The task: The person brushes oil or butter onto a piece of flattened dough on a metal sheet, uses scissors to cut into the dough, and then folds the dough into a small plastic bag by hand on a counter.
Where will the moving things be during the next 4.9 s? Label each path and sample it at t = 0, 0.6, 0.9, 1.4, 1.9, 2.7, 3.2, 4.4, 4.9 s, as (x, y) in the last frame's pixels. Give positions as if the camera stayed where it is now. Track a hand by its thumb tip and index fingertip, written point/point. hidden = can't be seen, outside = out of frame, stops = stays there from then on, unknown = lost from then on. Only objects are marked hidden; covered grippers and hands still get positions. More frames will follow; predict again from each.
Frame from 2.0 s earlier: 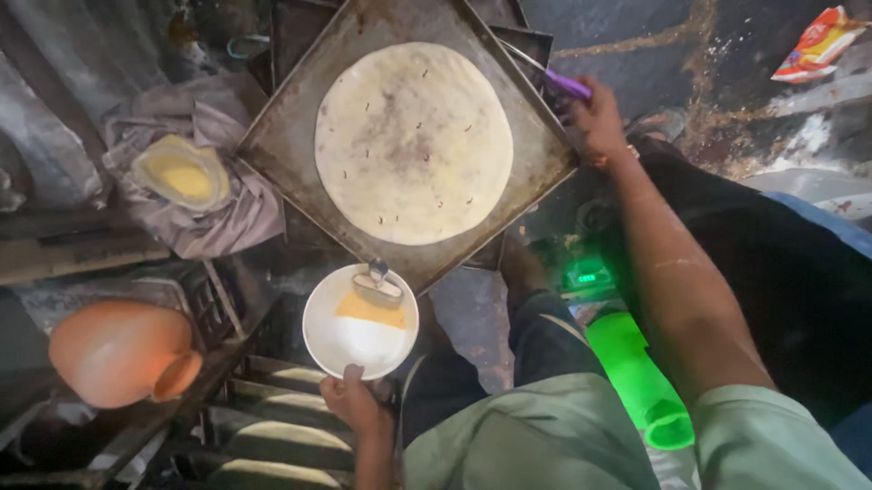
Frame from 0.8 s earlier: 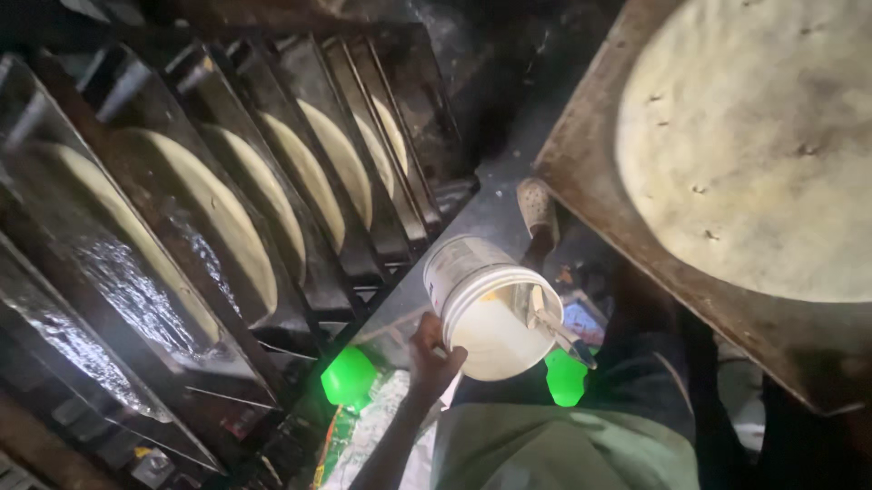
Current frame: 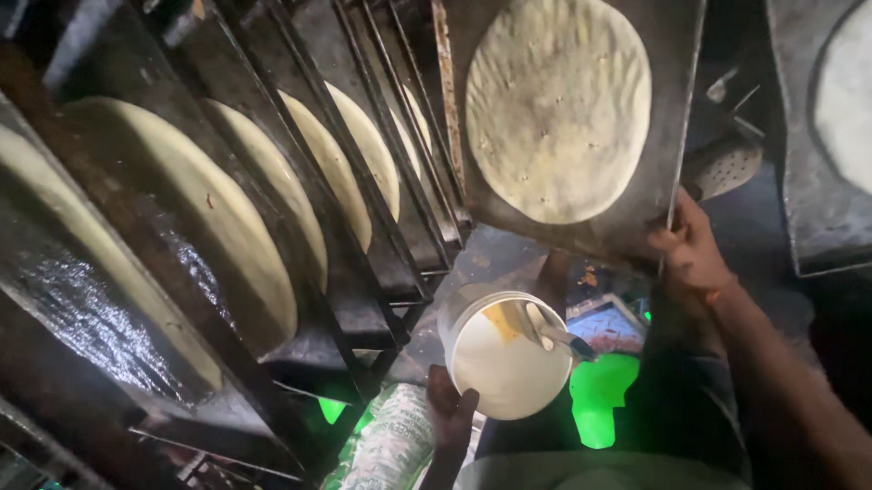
white plastic bucket: (504, 351) (495, 348) (497, 335) (654, 266) outside (719, 23) (726, 5) (731, 28) (781, 28)
wide basting brush: (542, 328) (528, 323) (520, 306) (716, 255) outside outside outside outside outside
metal tray with round dough: (559, 112) (476, 102) (440, 121) hidden hidden hidden hidden hidden hidden
left hand: (477, 396)/(461, 375) (469, 385)/(451, 361) (470, 373)/(450, 357) (615, 305)/(586, 297) (841, 217)/(791, 175) (645, 76)/(615, 44) (645, 38)/(615, 9) (658, 57)/(639, 7) (707, 78)/(676, 29)
right hand: (655, 233)/(653, 183) (554, 174)/(557, 123) (519, 203)/(512, 183) (707, 279)/(714, 258) outside outside outside outside outside

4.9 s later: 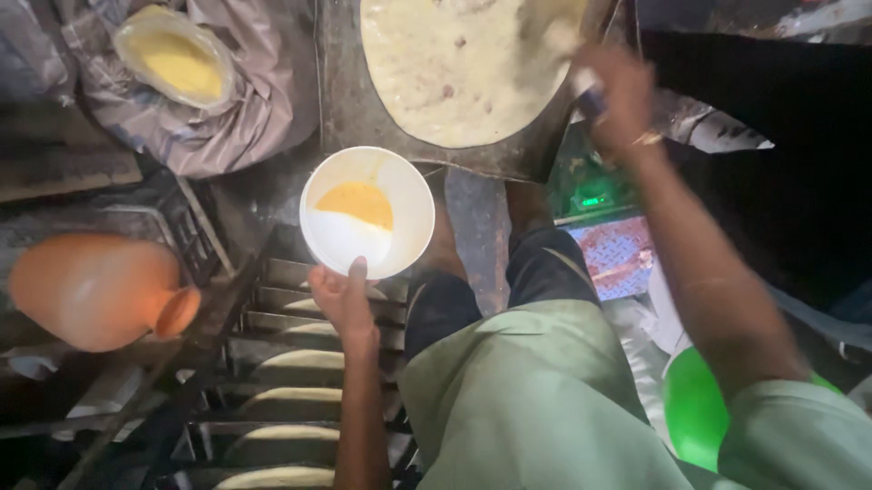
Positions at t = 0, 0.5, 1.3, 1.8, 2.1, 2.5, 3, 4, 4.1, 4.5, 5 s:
white plastic bucket: (367, 212) (393, 213) (388, 228) (361, 227) (323, 220) (274, 209) (230, 232) (248, 210) (263, 203) (277, 205) (281, 211)
wide basting brush: (561, 41) (463, 203) (595, 39) (550, 65) (430, 92) (334, 181) (226, 193) (251, 175) (268, 168) (285, 170) (293, 178)
left hand: (363, 266)/(336, 261) (404, 260)/(376, 264) (388, 273)/(359, 267) (358, 272)/(335, 268) (319, 265)/(300, 266) (284, 258)/(263, 257) (254, 260)/(238, 269) (259, 251)/(242, 251) (268, 244)/(247, 246) (279, 249)/(252, 249) (277, 253)/(254, 259)
right hand: (578, 90)/(564, 65) (488, 220)/(478, 204) (586, 82)/(585, 67) (556, 109)/(553, 87) (455, 120)/(456, 109) (371, 175)/(359, 168) (169, 99)/(159, 92) (234, 83)/(235, 75) (308, 48)/(307, 38) outside (559, 124)/(547, 107)

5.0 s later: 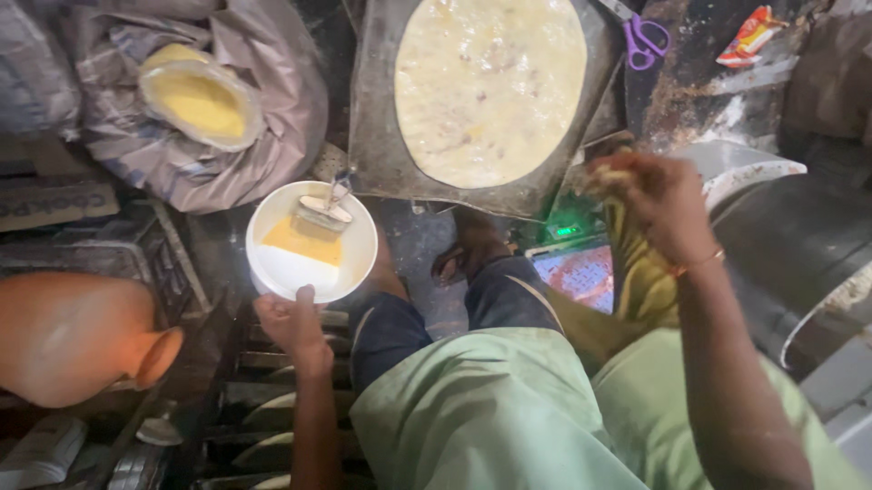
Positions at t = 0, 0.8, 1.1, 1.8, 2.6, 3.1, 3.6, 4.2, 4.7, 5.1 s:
white plastic bucket: (312, 244) (299, 247) (307, 247) (295, 260) (284, 248) (332, 262) (391, 251) (394, 270) (372, 268) (369, 263)
wide basting brush: (324, 211) (312, 215) (321, 215) (301, 226) (290, 217) (343, 225) (400, 213) (396, 237) (379, 235) (377, 231)
purple-handled scissors: (635, 23) (635, 23) (635, 23) (635, 23) (626, 28) (726, 24) (686, 32) (545, 49) (517, 158) (594, 149)
left hand: (308, 286)/(283, 293) (297, 293)/(272, 302) (304, 295)/(277, 295) (299, 306)/(276, 308) (286, 296)/(266, 300) (333, 308)/(318, 309) (392, 300)/(374, 305) (395, 315)/(379, 319) (374, 314)/(356, 316) (370, 307)/(353, 310)
right hand: (611, 178)/(598, 162) (690, 213)/(675, 191) (704, 188)/(701, 169) (366, 154)/(368, 144) (603, 79)/(614, 63) (752, 26)/(740, 19) (700, 41)/(700, 27) (533, 54)/(549, 18) (507, 175)/(506, 158) (587, 162)/(592, 150)

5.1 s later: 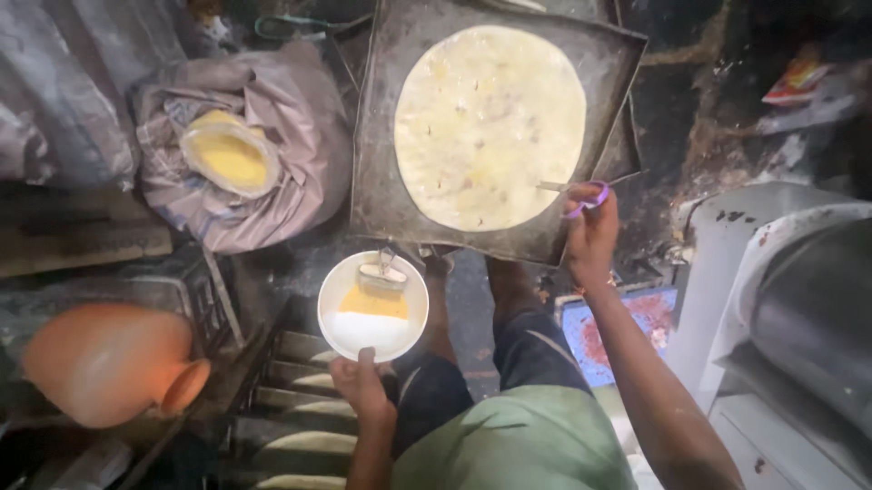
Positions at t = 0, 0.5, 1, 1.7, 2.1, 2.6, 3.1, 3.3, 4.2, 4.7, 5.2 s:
white plastic bucket: (372, 306) (382, 310) (397, 312) (409, 299) (408, 295) (423, 301) (431, 326) (449, 352) (491, 418) (486, 421) (466, 406)
wide basting brush: (381, 275) (389, 277) (404, 278) (422, 267) (421, 261) (435, 268) (431, 289) (442, 313) (497, 381) (489, 385) (464, 372)
purple-handled scissors: (575, 195) (594, 92) (506, 129) (728, 151) (660, 181) (610, 175) hidden hidden (606, 184) stops
metal tray with round dough: (489, 128) (489, 128) (489, 128) (489, 128) (489, 128) (489, 128) (497, 130) (483, 139) (354, 347) (354, 322) (331, 393)
left hand: (370, 351)/(354, 353) (380, 357)/(363, 357) (397, 355)/(380, 355) (405, 342)/(391, 345) (403, 339)/(384, 339) (419, 345)/(402, 346) (436, 375)/(415, 374) (459, 403)/(431, 404) (513, 459)/(497, 464) (507, 460)/(490, 463) (486, 435)/(474, 445)
right hand: (575, 208)/(581, 196) (589, 103)/(602, 91) (504, 142)/(509, 126) (729, 157)/(733, 153) (659, 206)/(669, 198) (599, 207)/(602, 201) (586, 189)/(589, 188) (588, 215)/(584, 211) (459, 293)/(426, 285) (391, 295)/(373, 269) (408, 348)/(398, 336)

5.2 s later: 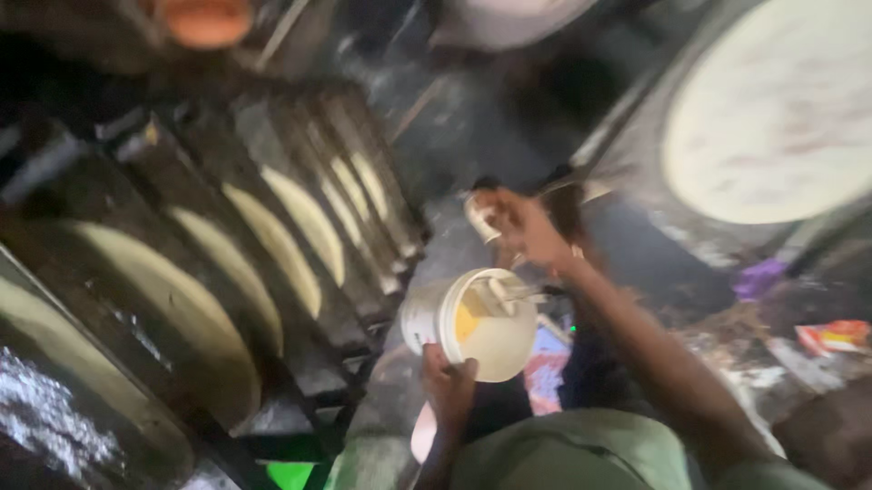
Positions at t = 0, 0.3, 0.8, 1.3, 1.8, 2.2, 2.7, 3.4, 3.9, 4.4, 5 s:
white plastic bucket: (473, 323) (552, 276) (785, 183) (810, 111) outside outside (641, 5) outside outside (836, 133) (758, 89)
wide basting brush: (501, 294) (613, 259) outside outside (839, 34) outside outside outside outside outside (766, 206)
left hand: (469, 362)/(448, 360) (543, 311)/(513, 311) (739, 223)/(719, 193) (759, 137)/(737, 111) (630, 2)/outside outside (587, 9)/outside outside (856, 122)/outside (785, 152)/(777, 123) (705, 106)/(699, 67)
right hand: (491, 223)/(482, 204) (683, 278)/(685, 243) outside outside (831, 78)/(843, 65) outside outside outside outside outside (752, 240)/(767, 217)

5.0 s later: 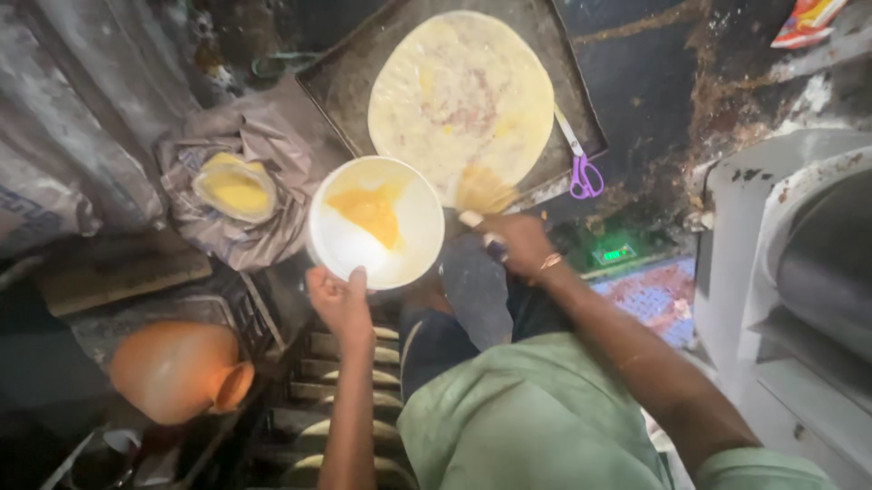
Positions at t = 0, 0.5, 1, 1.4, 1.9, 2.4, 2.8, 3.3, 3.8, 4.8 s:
white plastic bucket: (376, 223) (355, 230) (331, 225) (315, 231) (313, 231) (317, 222) (335, 220) (314, 256) (299, 302) (321, 296)
wide basting brush: (474, 215) (551, 115) (486, 99) (379, 128) (389, 137) (520, 140) (511, 157) (324, 247) (287, 272) (313, 270)
left hand: (361, 269)/(338, 265) (338, 271)/(319, 272) (317, 269)/(298, 270) (304, 275)/(287, 271) (295, 272)/(279, 268) (299, 265)/(281, 262) (314, 263)/(295, 256) (324, 283)/(305, 291) (316, 323)/(309, 332) (331, 325)/(324, 333)
right hand: (492, 234)/(482, 219) (547, 148)/(549, 133) (487, 121)/(489, 110) (410, 146)/(405, 135) (402, 166)/(396, 154) (513, 177)/(514, 156) (518, 173)/(519, 164) (345, 246)/(346, 245) (228, 196)/(207, 191) (365, 177)/(365, 167)

